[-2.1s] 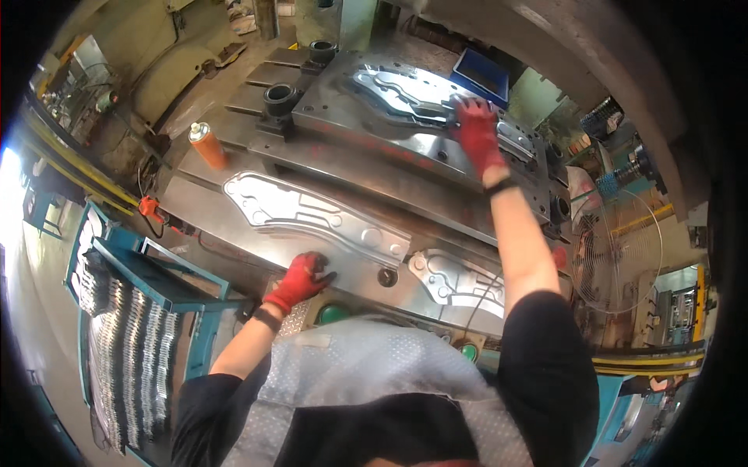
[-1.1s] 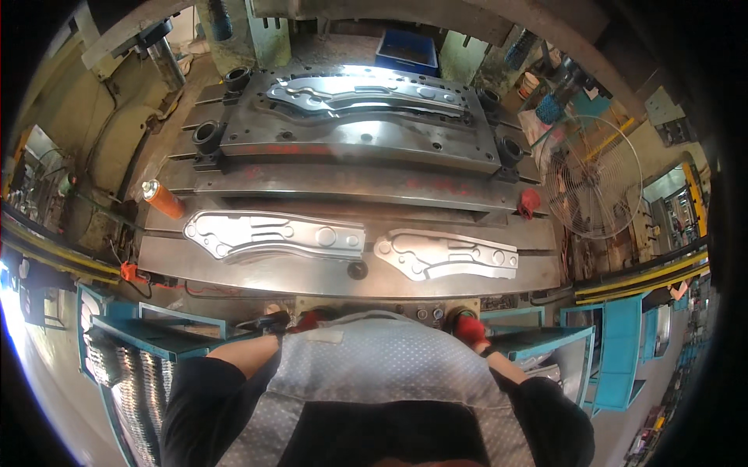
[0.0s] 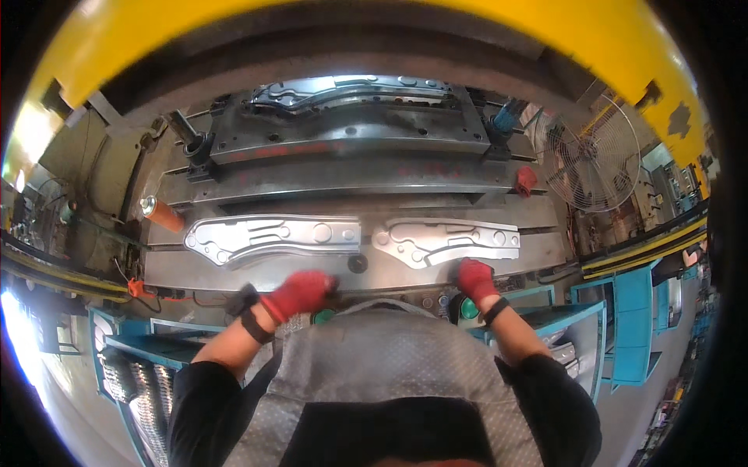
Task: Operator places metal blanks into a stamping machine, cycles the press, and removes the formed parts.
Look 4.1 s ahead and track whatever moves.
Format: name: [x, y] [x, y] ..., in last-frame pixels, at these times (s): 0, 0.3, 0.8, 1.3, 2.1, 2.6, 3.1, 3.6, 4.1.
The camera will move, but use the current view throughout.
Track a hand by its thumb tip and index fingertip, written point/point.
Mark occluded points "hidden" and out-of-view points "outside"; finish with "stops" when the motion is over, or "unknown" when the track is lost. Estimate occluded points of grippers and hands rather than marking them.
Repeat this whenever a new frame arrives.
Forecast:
stamped silver metal panel: [353, 90] [353, 90] [365, 85] [285, 211] [277, 233] stops
stamped silver metal panel: [445, 242] [445, 242] [445, 242] [445, 242] [445, 238] [447, 236] [379, 122] [339, 86] [332, 89]
left hand: [328, 298]/[333, 284] [359, 109]/[355, 84] [369, 98]/[360, 75] [275, 240]/[283, 183] [300, 259]/[288, 221] [309, 279]/[302, 267] [310, 283]/[302, 268] stops
right hand: [458, 274]/[460, 275] [446, 283]/[448, 283] [446, 286]/[449, 285] [450, 286]/[452, 284] [465, 259]/[460, 214] [465, 260]/[458, 218] [438, 153]/[423, 103] [380, 97]/[363, 70] [367, 92]/[349, 75]

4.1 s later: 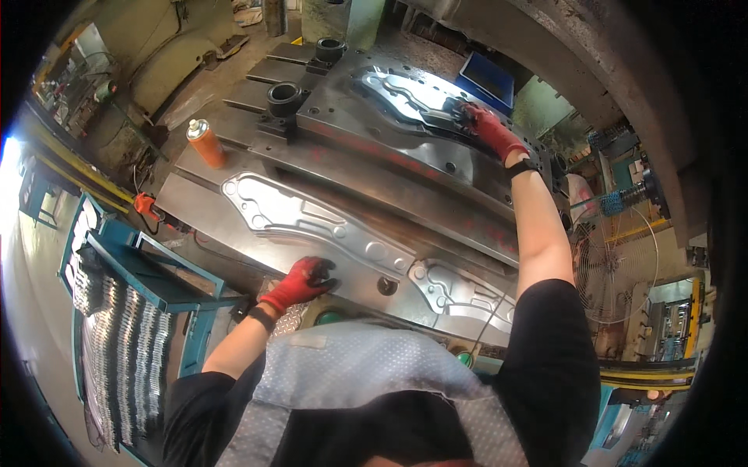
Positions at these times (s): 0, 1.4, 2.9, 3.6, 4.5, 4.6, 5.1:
stamped silver metal panel: [428, 103] [446, 112] [456, 112] [455, 116] [454, 115] [456, 112] [452, 107]
left hand: [333, 286]/[332, 268] [315, 319]/[317, 315] [466, 128]/[466, 101] [461, 130]/[471, 110] [502, 155]/[508, 129] [502, 154]/[507, 131] [483, 167]/[535, 124]
right hand: [464, 127]/[455, 101] [451, 360]/[450, 359] [449, 332]/[451, 331] [449, 335]/[451, 335] [451, 333]/[454, 332] [453, 331]/[455, 331] [459, 329]/[462, 328]

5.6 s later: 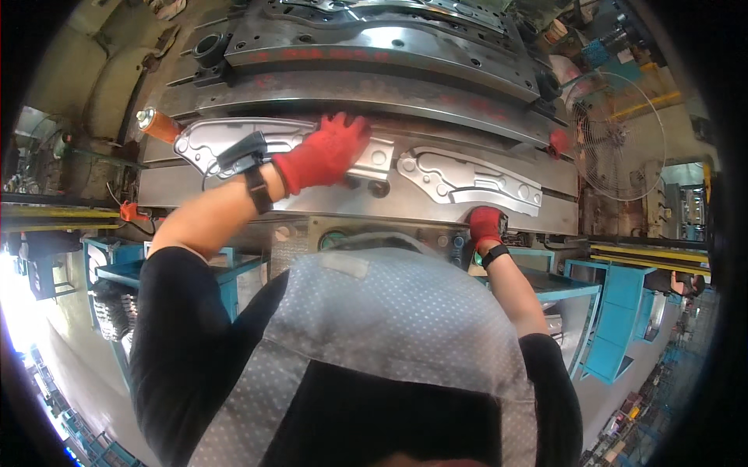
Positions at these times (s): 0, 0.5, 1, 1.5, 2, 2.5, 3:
stamped silver metal panel: [284, 146] [284, 144] [270, 147] [270, 143] [277, 145] [283, 166] [317, 196]
stack of stamped metal panels: hidden hidden hidden [272, 150] [278, 152] [286, 173] [319, 202]
left hand: [346, 185]/[366, 134] [362, 172]/[372, 130] [335, 164]/[309, 116] [199, 138]/[195, 131] [207, 145]/[211, 137] [215, 194]/[219, 175] [250, 220]/[259, 207]
right hand: [476, 217]/[478, 217] [480, 216]/[480, 218] [484, 220]/[488, 219] [368, 173]/[353, 118] [377, 169]/[360, 118] [305, 180]/[288, 185] [356, 178]/[340, 184]

